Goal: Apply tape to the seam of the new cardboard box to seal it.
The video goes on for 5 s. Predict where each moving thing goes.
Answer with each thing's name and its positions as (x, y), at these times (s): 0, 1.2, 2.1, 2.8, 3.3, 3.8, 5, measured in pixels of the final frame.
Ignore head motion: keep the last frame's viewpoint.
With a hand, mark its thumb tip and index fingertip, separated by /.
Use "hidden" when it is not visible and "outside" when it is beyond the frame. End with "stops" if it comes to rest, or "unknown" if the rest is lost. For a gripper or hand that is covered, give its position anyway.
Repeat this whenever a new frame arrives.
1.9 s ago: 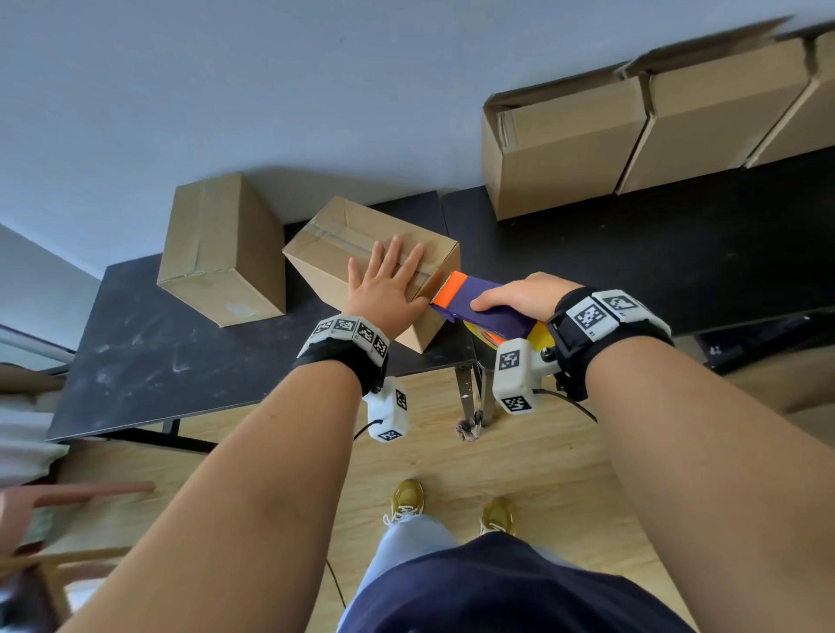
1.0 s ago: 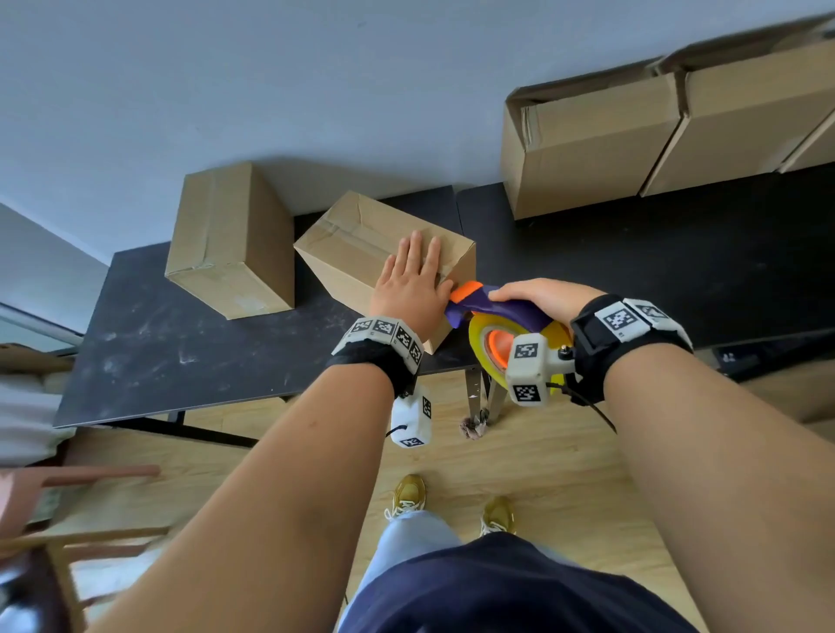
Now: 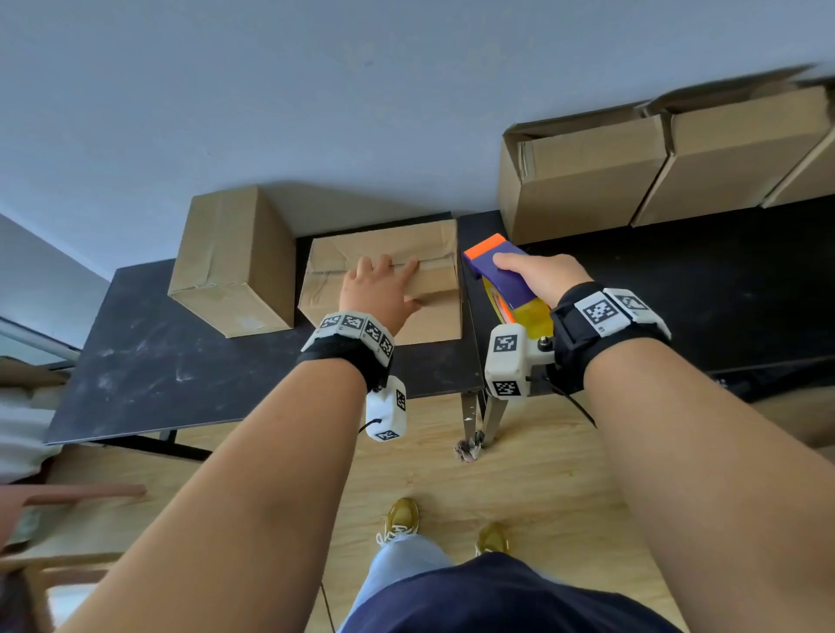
taped cardboard box: (382, 278) (364, 255) stops
purple and orange tape dispenser: (509, 283) (485, 266) (461, 287) (468, 295) (496, 297) (500, 282) (476, 262)
left hand: (421, 298)/(414, 254) (418, 215)/(432, 238) (410, 269)/(409, 275) (398, 271)/(401, 277) (378, 227)/(377, 238) (409, 186)/(407, 197) (410, 194)/(408, 192)
right hand: (496, 255)/(518, 276) (470, 235)/(489, 263) (451, 267)/(465, 292) (450, 271)/(473, 294) (480, 272)/(506, 289) (490, 243)/(512, 265) (467, 224)/(494, 246)

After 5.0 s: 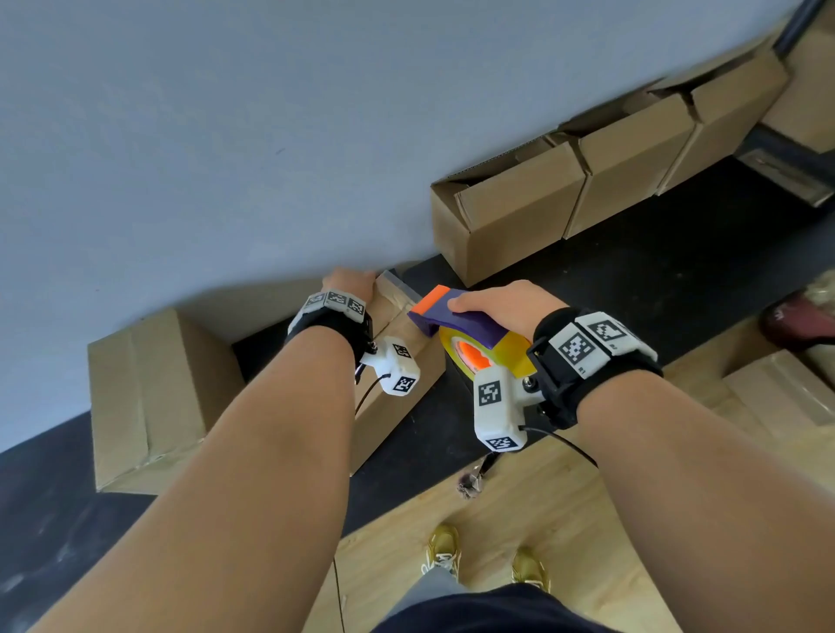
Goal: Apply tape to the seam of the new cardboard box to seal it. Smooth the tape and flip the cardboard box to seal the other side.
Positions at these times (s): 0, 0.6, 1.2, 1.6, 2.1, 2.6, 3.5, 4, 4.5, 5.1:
taped cardboard box: (381, 352) (370, 359) (361, 364) (368, 363) (368, 364) (358, 361) (359, 368) (361, 367) (370, 371) (376, 352)
purple and orange tape dispenser: (470, 334) (492, 356) (531, 379) (608, 417) (572, 400) (547, 382) (536, 347) (528, 353) (544, 401) (544, 401)
left hand: (362, 273)/(356, 269) (381, 300)/(394, 285) (409, 369)/(397, 293) (411, 367)/(396, 292) (431, 328)/(397, 291) (424, 319)/(398, 294) (438, 325)/(393, 296) (438, 327)/(406, 311) (455, 347)/(432, 325) (381, 408)/(405, 362)
right hand: (452, 301)/(479, 311) (448, 304)/(477, 316) (456, 315)/(482, 322) (496, 341)/(521, 352) (483, 346)/(510, 353) (479, 335)/(498, 343) (493, 360)/(501, 334) (489, 402)/(515, 379) (518, 328)/(513, 327) (477, 322)/(449, 288)

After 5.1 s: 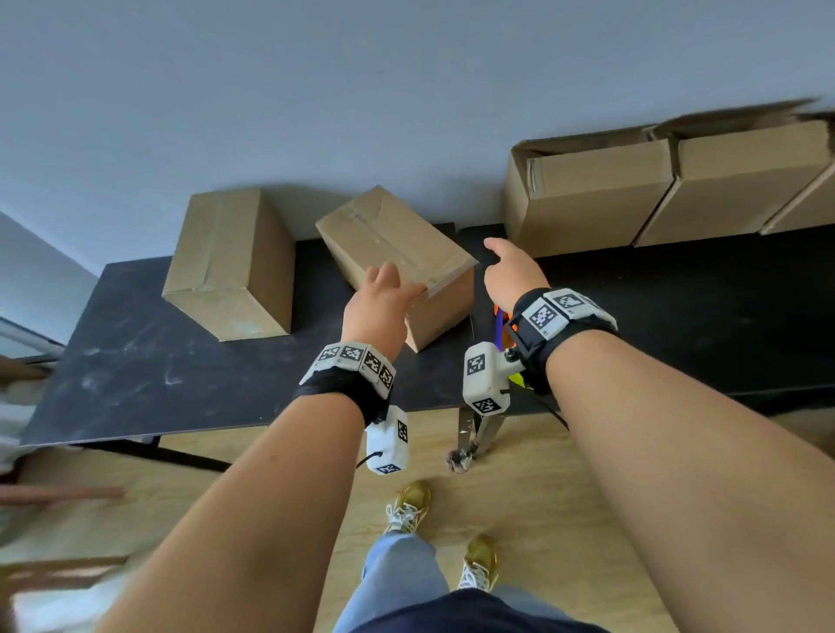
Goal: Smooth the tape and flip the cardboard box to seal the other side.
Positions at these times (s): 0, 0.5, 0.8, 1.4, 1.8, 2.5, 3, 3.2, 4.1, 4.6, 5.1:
purple and orange tape dispenser: (505, 337) (505, 337) (505, 337) (505, 337) (505, 337) (505, 337) (505, 337) (506, 336) (510, 333) (526, 325) (517, 303)
left hand: (386, 313)/(421, 284) (349, 300)/(367, 293) (352, 297)/(361, 277) (355, 311)/(360, 278) (357, 306)/(357, 282) (366, 304)/(358, 288) (345, 321)/(354, 283) (348, 315)/(357, 279) (449, 295)/(432, 270) (418, 299)/(411, 258) (415, 296)/(414, 267)
right hand: (498, 271)/(486, 236) (472, 289)/(442, 278) (457, 292)/(442, 282) (449, 292)/(443, 291) (423, 287)/(442, 290) (415, 297)/(439, 289) (441, 295)/(444, 295) (450, 291)/(444, 294) (530, 313)/(519, 309) (489, 348)/(515, 358) (500, 326)/(513, 341)

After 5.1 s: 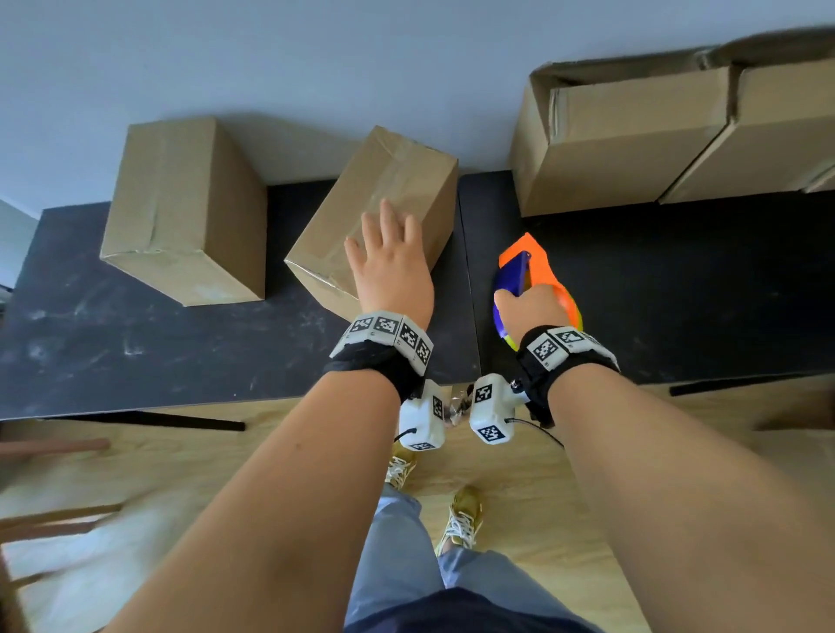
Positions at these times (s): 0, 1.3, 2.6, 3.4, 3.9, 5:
taped cardboard box: (374, 219) (377, 243) (377, 243) (377, 243) (374, 236) (340, 242)
purple and orange tape dispenser: (532, 285) (482, 272) (459, 205) (429, 181) (433, 185) (455, 208)
left hand: (407, 264)/(406, 229) (386, 172)/(415, 213) (361, 126)/(356, 137) (367, 150)/(364, 168) (356, 150)/(347, 150) (383, 198)/(382, 171)
right hand: (503, 299)/(517, 316) (463, 230)/(472, 256) (446, 161)/(479, 198) (425, 156)/(454, 177) (428, 160)/(452, 185) (440, 181)/(472, 206)

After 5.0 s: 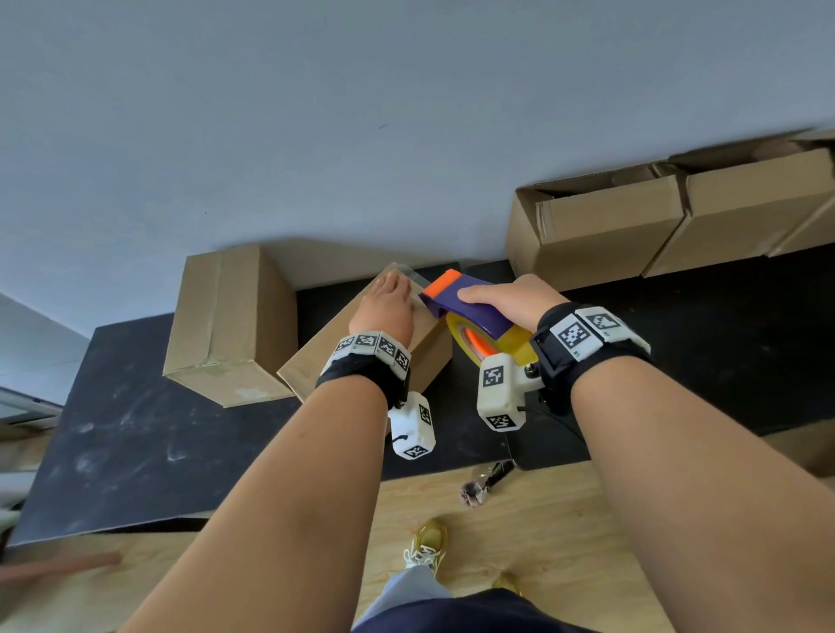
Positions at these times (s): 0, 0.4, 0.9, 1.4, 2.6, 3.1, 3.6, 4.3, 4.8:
taped cardboard box: (369, 339) (372, 343) (367, 340) (365, 339) (367, 340) (385, 334) (410, 328) stops
purple and orange tape dispenser: (478, 316) (522, 349) (508, 349) (513, 341) (534, 372) (511, 393) stops
left hand: (405, 299)/(402, 276) (400, 297)/(396, 270) (436, 301)/(403, 272) (434, 301)/(401, 273) (450, 315)/(412, 295) (461, 356)/(458, 308) (397, 392)/(427, 341) (376, 373)/(384, 350) (375, 367)/(381, 345)
right hand: (459, 290)/(487, 306) (502, 317)/(525, 331) (488, 327)/(514, 340) (487, 303)/(492, 325) (496, 397)/(503, 367) (541, 341)/(530, 338) (498, 341)/(475, 317) (469, 357)/(456, 352) (462, 354)/(459, 362)

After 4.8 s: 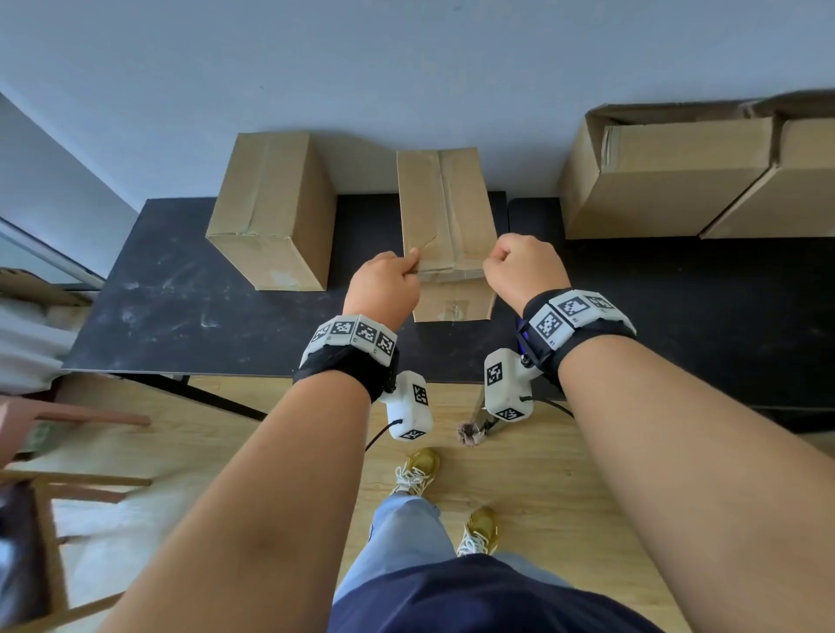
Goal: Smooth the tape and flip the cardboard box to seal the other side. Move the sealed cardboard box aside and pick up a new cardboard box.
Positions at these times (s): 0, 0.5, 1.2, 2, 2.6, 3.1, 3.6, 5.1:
taped cardboard box: (447, 232) (447, 231) (448, 230) (438, 228) (351, 202) (346, 187) (352, 198) (352, 198)
purple and orange tape dispenser: (524, 346) (524, 346) (524, 346) (524, 346) (524, 346) (524, 346) (559, 305) (708, 247)
left hand: (407, 262)/(416, 244) (423, 271)/(410, 252) (445, 269)/(409, 267) (406, 263)/(400, 262) (299, 233)/(304, 220) (369, 208)/(381, 187) (486, 297)/(498, 290) (636, 131)/(651, 74)
right hand: (496, 263)/(491, 271) (469, 268)/(495, 269) (500, 271)/(492, 271) (488, 258)/(481, 263) (380, 229)/(367, 226) (467, 232)/(457, 224) (531, 319)/(548, 317) (687, 227)/(697, 266)

